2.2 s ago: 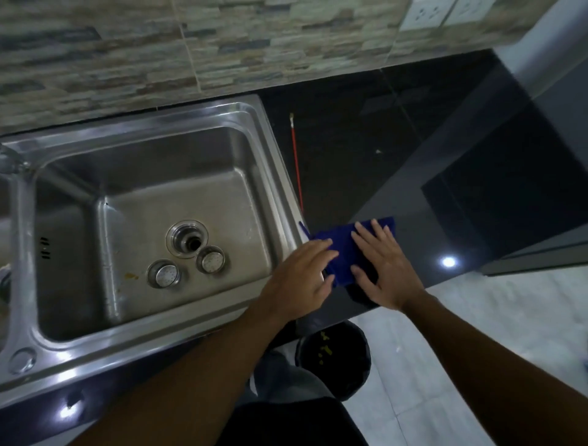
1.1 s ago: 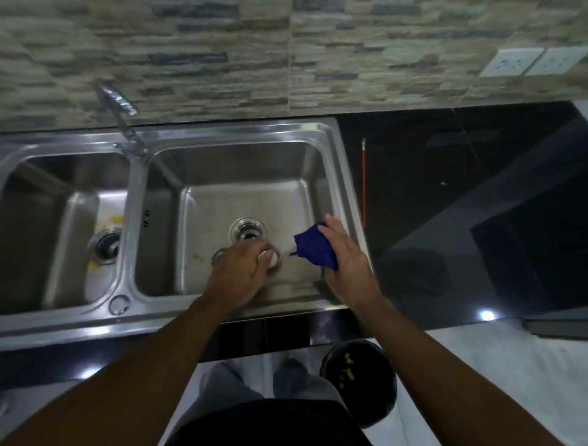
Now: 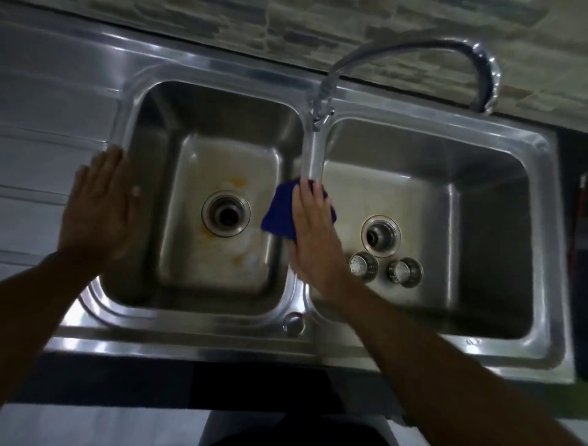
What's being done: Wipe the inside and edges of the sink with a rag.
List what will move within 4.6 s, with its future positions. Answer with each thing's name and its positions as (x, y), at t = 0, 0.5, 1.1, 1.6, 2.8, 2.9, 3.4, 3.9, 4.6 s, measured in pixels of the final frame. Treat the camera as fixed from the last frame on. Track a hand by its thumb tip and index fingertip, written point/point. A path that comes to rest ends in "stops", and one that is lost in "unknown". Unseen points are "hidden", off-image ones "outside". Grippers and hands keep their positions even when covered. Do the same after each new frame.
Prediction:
blue rag: (292, 210) (290, 237) (292, 231) (172, 61) (272, 106) (257, 102) (98, 170) (97, 196) (271, 296)
left hand: (132, 186)/(121, 151) (128, 190)/(120, 154) (120, 187)/(113, 149) (118, 192)/(112, 154) (96, 192)/(90, 157) (73, 201)/(63, 165) (55, 204)/(45, 169) (38, 237)/(32, 198) (84, 231)/(71, 191)
right hand: (291, 235)/(302, 188) (283, 261)/(285, 213) (288, 259)/(284, 208) (181, 87)/(150, 29) (268, 136)/(272, 84) (250, 129)/(246, 77) (123, 202)/(98, 158) (136, 223)/(97, 186) (290, 304)/(265, 294)

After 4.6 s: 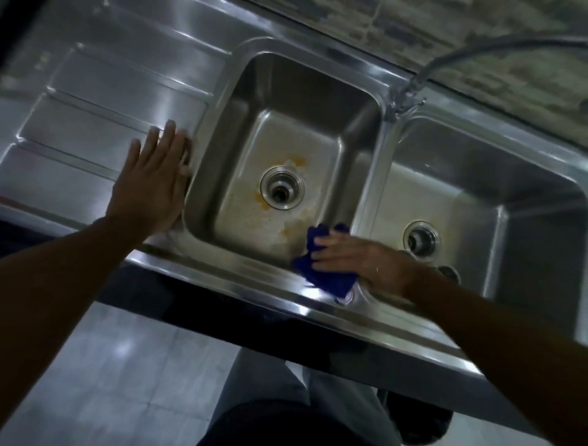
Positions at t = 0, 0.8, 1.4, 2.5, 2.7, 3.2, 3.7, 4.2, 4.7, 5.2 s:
blue rag: (326, 262) (324, 138) (278, 123) (260, 190) (251, 213) (305, 155) (287, 225) (265, 211) (298, 145) (241, 221)
left hand: (183, 164)/(178, 128) (195, 108)/(193, 80) stops
right hand: (342, 274)/(322, 259) (332, 154)/(332, 131) (269, 147)/(275, 128) (242, 213)/(230, 190) (247, 238)/(225, 225) (296, 159)/(318, 140) (263, 237)/(288, 218) (246, 229)/(262, 201) (282, 150)/(305, 130) (247, 248)/(227, 232)

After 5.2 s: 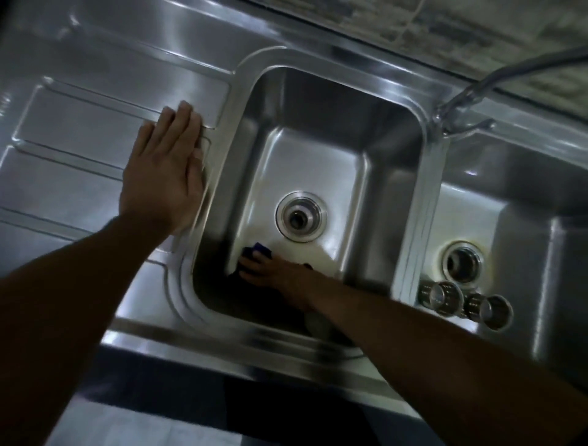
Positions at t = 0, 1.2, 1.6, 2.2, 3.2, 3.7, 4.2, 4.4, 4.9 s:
blue rag: (257, 259) (433, 171) (427, 228) (494, 121) (530, 127) outside outside outside outside
left hand: (195, 151)/(192, 114) (355, 341)/(345, 316) (360, 342)/(355, 300) (451, 211)/(445, 166) (443, 214)/(444, 172) (453, 208)/(444, 172) (524, 324)/(489, 286) (534, 376)/(495, 341) (533, 382)/(502, 350)
right hand: (266, 290)/(243, 272) (421, 193)/(445, 162) (421, 252)/(441, 216) (468, 163)/(486, 109) (506, 175)/(520, 120) (557, 187)/outside outside outside outside

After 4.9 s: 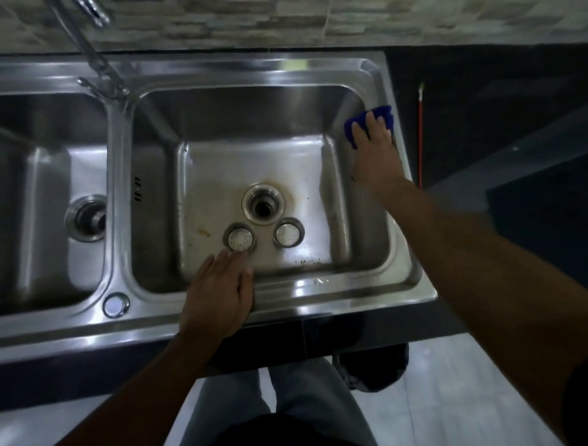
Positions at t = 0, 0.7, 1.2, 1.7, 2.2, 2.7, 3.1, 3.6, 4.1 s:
blue rag: (368, 126) (279, 265) (210, 275) (132, 255) (191, 234) (203, 198) (226, 147) (239, 148) (322, 148)
left hand: (247, 271)/(244, 257) (115, 303)/(105, 271) (103, 309)/(101, 275) (97, 310)/(101, 280) (100, 277)/(87, 257) (133, 148)/(113, 117) (135, 147)/(124, 122) stops
right hand: (360, 165)/(361, 122) (288, 282)/(278, 265) (221, 287)/(218, 270) (129, 261)/(133, 237) (193, 222)/(193, 209) (184, 231)/(183, 191) (231, 185)/(218, 148) (220, 171)/(223, 142) (318, 177)/(318, 144)

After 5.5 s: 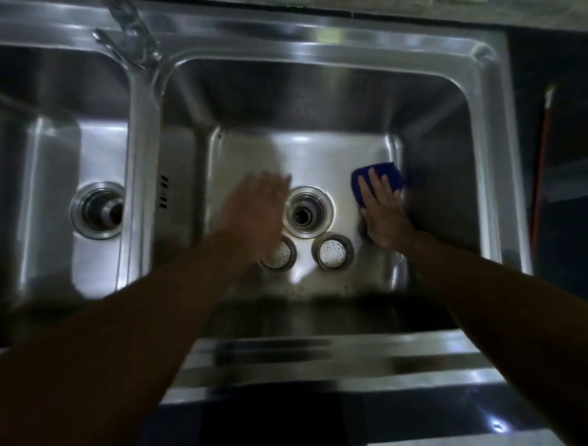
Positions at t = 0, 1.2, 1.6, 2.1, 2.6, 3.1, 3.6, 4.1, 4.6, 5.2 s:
blue rag: (377, 184) (335, 257) (374, 272) (359, 215) (356, 259) (385, 246) (383, 241) (377, 218) (340, 224) (220, 266)
metal sink strainer basket: (333, 252) (294, 233) (314, 234) (318, 216) (339, 202) (358, 187) (357, 164) (352, 170) stops
metal sink strainer basket: (278, 254) (278, 254) (278, 254) (278, 254) (278, 254) (278, 254) (278, 254) (278, 254) (270, 239) (216, 182)
left hand: (276, 219)/(285, 173) (300, 260)/(284, 212) (314, 260)/(305, 216) (321, 248)/(313, 193) (348, 231)/(332, 186) (365, 214)/(348, 175) (367, 185)/(353, 141) (333, 227)/(308, 187) (282, 266)/(275, 221) (229, 211)/(212, 151)
right hand: (364, 211)/(364, 179) (352, 279)/(320, 269) (383, 284)/(358, 291) (359, 215)/(350, 190) (358, 238)/(339, 218) (393, 236)/(372, 213) (379, 223)/(377, 214) (369, 232)/(372, 204) (332, 251)/(316, 221) (234, 292)/(209, 283)

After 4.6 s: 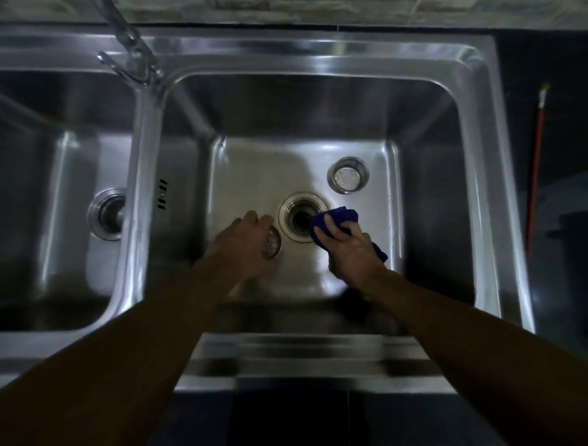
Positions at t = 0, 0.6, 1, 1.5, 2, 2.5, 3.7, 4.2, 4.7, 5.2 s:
blue rag: (338, 228) (219, 267) (265, 198) (265, 180) (291, 190) (306, 198) (324, 234) (248, 251) (285, 249) (324, 253)
metal sink strainer basket: (268, 242) (203, 187) (205, 188) (206, 193) (206, 196) (206, 195) (204, 196) (215, 201) (235, 190) (271, 171)
left hand: (276, 267)/(271, 224) (222, 212)/(208, 157) (223, 210)/(211, 159) (222, 212)/(211, 167) (222, 215)/(212, 172) (220, 217)/(213, 174) (219, 217)/(211, 173) (229, 230)/(238, 184) (244, 216)/(244, 179) (274, 192)/(276, 150)
right hand: (330, 255)/(315, 226) (232, 293)/(209, 284) (270, 225)/(248, 201) (265, 208)/(251, 181) (284, 215)/(280, 180) (300, 234)/(294, 187) (302, 252)/(312, 223) (246, 207)/(233, 215) (296, 221)/(288, 213) (333, 231)/(320, 220)

